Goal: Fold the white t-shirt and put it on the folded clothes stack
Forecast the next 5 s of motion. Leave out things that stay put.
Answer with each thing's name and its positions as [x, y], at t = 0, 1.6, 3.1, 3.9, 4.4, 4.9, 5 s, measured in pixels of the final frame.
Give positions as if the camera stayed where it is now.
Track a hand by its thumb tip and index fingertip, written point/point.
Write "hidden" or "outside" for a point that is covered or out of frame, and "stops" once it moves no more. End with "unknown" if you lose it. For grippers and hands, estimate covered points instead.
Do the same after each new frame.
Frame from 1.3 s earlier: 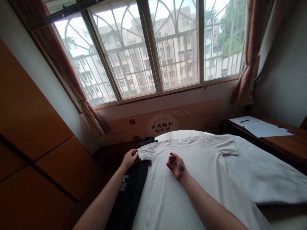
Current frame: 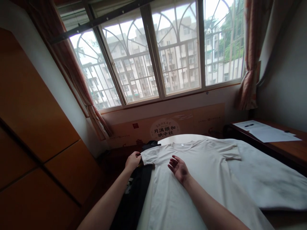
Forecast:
left hand: [141, 157]/[141, 155] [159, 168]/[160, 157] [167, 180]/[167, 180] [160, 165]/[163, 162] [162, 167]/[165, 165] [163, 169]/[168, 169] [162, 167]/[167, 165]

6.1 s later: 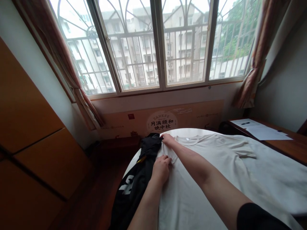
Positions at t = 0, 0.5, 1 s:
right hand: [160, 139]/[161, 137] [176, 144]/[176, 143] [178, 150]/[181, 150]

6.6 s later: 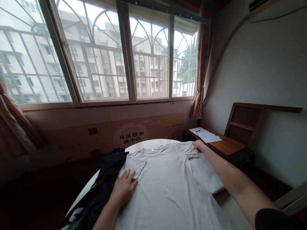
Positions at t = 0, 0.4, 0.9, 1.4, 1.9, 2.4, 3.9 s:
white t-shirt: [164, 195] [163, 194] [162, 196] [162, 197] [162, 196] [162, 196] [169, 225]

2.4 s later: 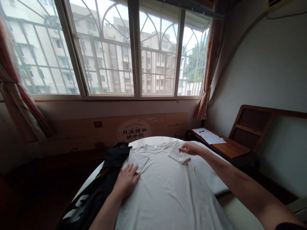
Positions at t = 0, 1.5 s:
white t-shirt: [163, 192] [169, 219]

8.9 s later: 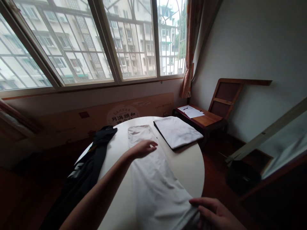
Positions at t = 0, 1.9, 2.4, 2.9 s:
white t-shirt: [154, 178] [157, 187] stops
right hand: [199, 204]/[189, 201] outside [154, 199]/[145, 189] [167, 188]/[156, 177]

